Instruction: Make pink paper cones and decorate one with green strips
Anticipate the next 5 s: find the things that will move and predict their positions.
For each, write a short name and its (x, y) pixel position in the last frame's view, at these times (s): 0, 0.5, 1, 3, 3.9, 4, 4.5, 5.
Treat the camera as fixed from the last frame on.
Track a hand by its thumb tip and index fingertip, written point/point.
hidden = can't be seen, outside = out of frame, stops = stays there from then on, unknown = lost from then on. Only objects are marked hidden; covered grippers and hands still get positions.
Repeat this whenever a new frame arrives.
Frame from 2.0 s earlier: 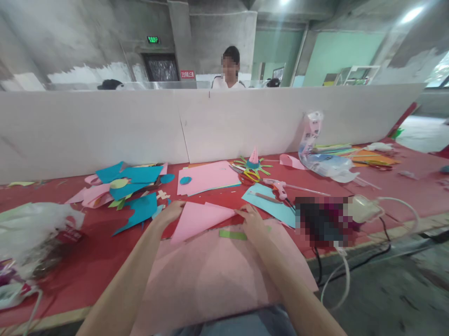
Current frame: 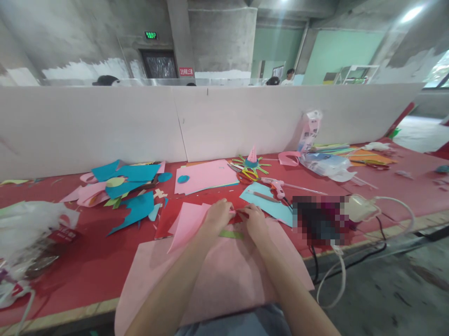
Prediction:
pink paper cone: (190, 222) (190, 222) (190, 219) (188, 203) (209, 253) (208, 256) (218, 262) (218, 260)
left hand: (235, 212)/(232, 211) (236, 212)/(232, 211) (236, 212)/(233, 211) (229, 194)/(234, 192) unknown
right hand: (243, 213)/(237, 211) (244, 212)/(238, 210) (249, 212)/(241, 207) (249, 207)/(245, 201) (223, 186)/(218, 191) (224, 188)/(219, 194) (220, 194)/(215, 202) (218, 193)/(212, 201)

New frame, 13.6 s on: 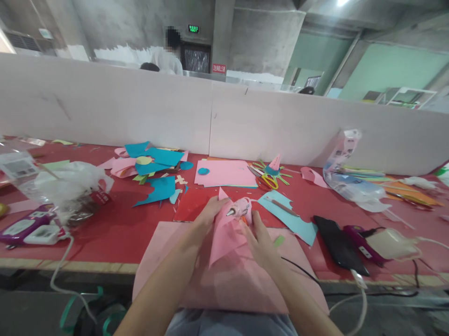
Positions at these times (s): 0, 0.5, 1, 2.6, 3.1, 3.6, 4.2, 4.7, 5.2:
pink hot glue gun: (241, 209) (249, 207) (250, 207) (253, 220) (256, 224) (261, 224) (259, 223) (261, 219) (259, 212)
right hand: (243, 221)/(244, 219) (247, 221)/(245, 215) (248, 222)/(246, 215) (251, 232)/(260, 227) (258, 234)/(267, 229) (262, 235)/(270, 229) (262, 232)/(271, 225) (261, 229)/(271, 222) (260, 224)/(266, 215)

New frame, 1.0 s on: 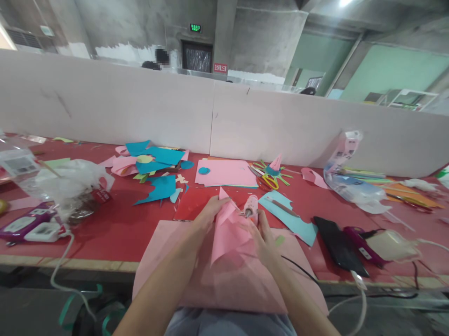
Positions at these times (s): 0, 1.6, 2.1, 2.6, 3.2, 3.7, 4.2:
pink hot glue gun: (251, 207) (253, 220) (257, 224) (262, 225) (260, 223) (262, 219) (259, 212)
right hand: (249, 222)/(247, 215) (252, 232)/(260, 227) (258, 234)/(267, 229) (262, 235)/(271, 229) (262, 232)/(271, 225) (261, 229)/(272, 222) (260, 224)/(267, 216)

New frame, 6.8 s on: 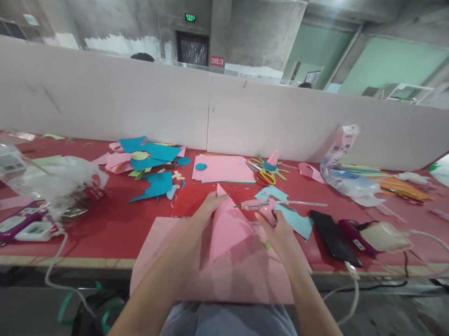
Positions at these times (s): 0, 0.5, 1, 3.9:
pink hot glue gun: (261, 207) (267, 206) (259, 205) (279, 191)
right hand: (261, 217)/(269, 213) (268, 213)/(272, 217) (262, 213)/(267, 213) (269, 186)/(268, 190)

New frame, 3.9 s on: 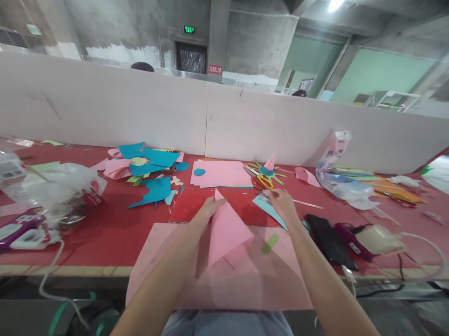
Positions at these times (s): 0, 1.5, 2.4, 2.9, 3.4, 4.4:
right hand: (265, 190)/(264, 194) (240, 209)/(233, 212) (242, 211)/(237, 218) (242, 212)/(236, 216) unknown

